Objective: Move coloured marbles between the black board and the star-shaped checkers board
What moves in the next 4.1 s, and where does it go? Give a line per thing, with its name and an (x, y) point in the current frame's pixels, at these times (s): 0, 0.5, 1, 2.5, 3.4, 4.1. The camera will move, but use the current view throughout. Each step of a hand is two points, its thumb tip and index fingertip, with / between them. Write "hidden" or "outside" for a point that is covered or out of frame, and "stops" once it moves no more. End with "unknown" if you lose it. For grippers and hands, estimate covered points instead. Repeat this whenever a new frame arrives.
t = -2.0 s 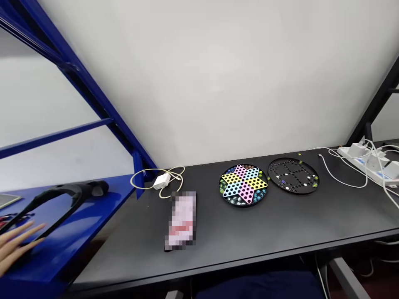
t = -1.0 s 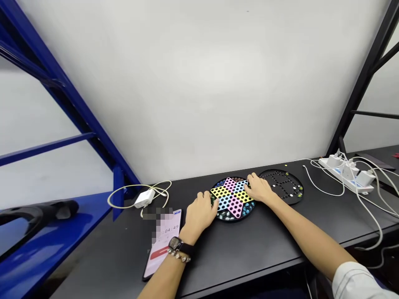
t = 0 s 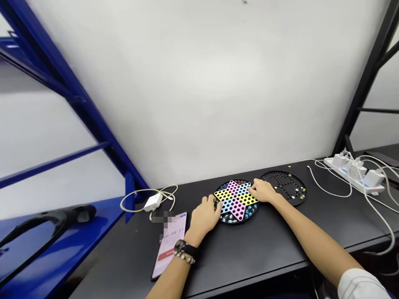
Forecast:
left hand: (217, 201)/(213, 201) (217, 198)/(212, 195) (219, 198)/(216, 197) (217, 196)/(214, 202) (250, 188)/(252, 185) (214, 200)/(215, 194)
right hand: (246, 185)/(253, 193) (245, 187)/(251, 193) (243, 188)/(255, 198) (258, 174)/(262, 180) unknown

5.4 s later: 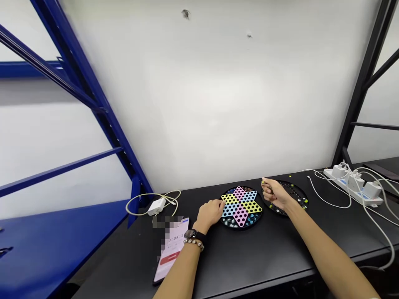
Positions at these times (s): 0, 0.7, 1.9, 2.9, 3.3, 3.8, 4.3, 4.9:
star-shaped checkers board: (241, 206) (241, 206) (241, 206) (241, 206) (241, 206) (240, 207) (239, 205) (239, 214)
handful of green marbles: (269, 191) (273, 188) (271, 189) (252, 204) hidden hidden hidden hidden
left hand: (223, 201)/(223, 205) (223, 200)/(222, 204) (221, 197)/(219, 207) (232, 190)/(234, 204) (253, 203)/(255, 200) (230, 201)/(228, 198) (231, 206)/(230, 196) (234, 205)/(233, 201)
right hand: (262, 178)/(266, 186) (273, 178)/(270, 180) (268, 177)/(267, 182) (246, 189)/(246, 202) (246, 188)/(247, 198) (271, 185)/(273, 190) (251, 197)/(250, 194) (246, 199)/(249, 197)

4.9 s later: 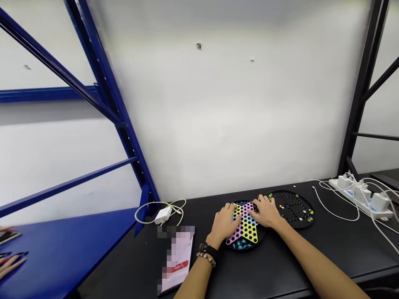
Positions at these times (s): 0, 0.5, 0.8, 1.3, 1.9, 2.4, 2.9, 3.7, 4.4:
left hand: (239, 214)/(238, 210) (240, 215)/(239, 210) (240, 215)/(239, 210) (240, 215)/(239, 210) (240, 215)/(240, 209) (240, 215)/(240, 209) (239, 224)/(248, 211) (239, 223)/(247, 210) (233, 218)/(237, 208)
right hand: (251, 209)/(254, 206) (253, 206)/(256, 211) (255, 207)/(257, 214) (254, 208)/(257, 215) (264, 191)/(265, 202) (255, 205)/(254, 204) (248, 215)/(248, 208) (251, 207)/(254, 215) (269, 194)/(270, 197)

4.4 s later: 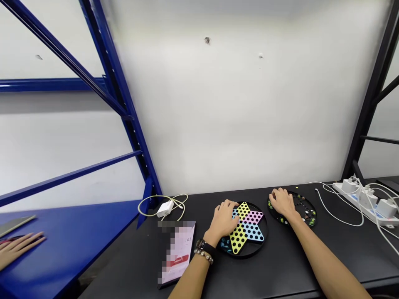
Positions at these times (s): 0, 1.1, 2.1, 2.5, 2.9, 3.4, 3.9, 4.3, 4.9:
star-shaped checkers board: (243, 228) (243, 222) (245, 222) (245, 222) (245, 222) (246, 220) (244, 218) (243, 213) (247, 220)
handful of mixed dark marbles: hidden hidden (243, 209) (252, 214) (252, 216) hidden hidden hidden hidden
handful of blue marbles: hidden hidden hidden hidden hidden hidden (230, 232) (228, 221) hidden
left hand: (234, 216)/(238, 207) (229, 209)/(228, 209) (247, 199)/(245, 209) (254, 208)/(253, 206) (255, 215)/(249, 206) (239, 203)/(237, 204) (231, 212)/(235, 212) (225, 209)/(226, 211) (231, 211)/(228, 210)
right hand: (271, 194)/(272, 198) (248, 214)/(249, 205) (247, 197)/(239, 213) (249, 197)/(249, 206) (245, 200)/(246, 214) (276, 194)/(280, 202) (249, 218)/(249, 206) (246, 212)/(256, 205) (247, 218)/(255, 208)

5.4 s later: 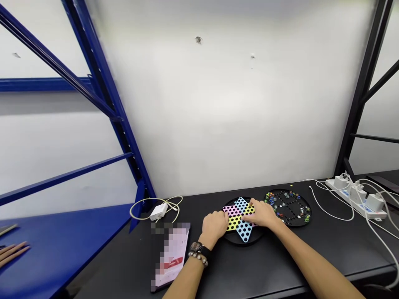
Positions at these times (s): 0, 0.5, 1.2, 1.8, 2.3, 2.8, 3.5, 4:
left hand: (224, 217)/(225, 220) (227, 196)/(228, 209) (251, 213)/(250, 196) (241, 216)/(237, 203) (239, 218)/(238, 205) (243, 216)/(239, 204) unknown
right hand: (243, 217)/(250, 207) (242, 195)/(242, 211) (260, 187)/(264, 198) (240, 213)/(238, 206) (238, 218)/(236, 209) (291, 195)/(289, 191) (277, 188)/(277, 188) (276, 193)/(276, 196)

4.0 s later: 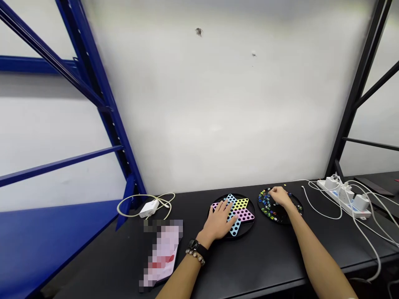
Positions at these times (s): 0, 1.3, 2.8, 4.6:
right hand: (270, 193)/(270, 196) (266, 190)/(267, 195) (261, 199)/(263, 197) (259, 189)/(258, 192)

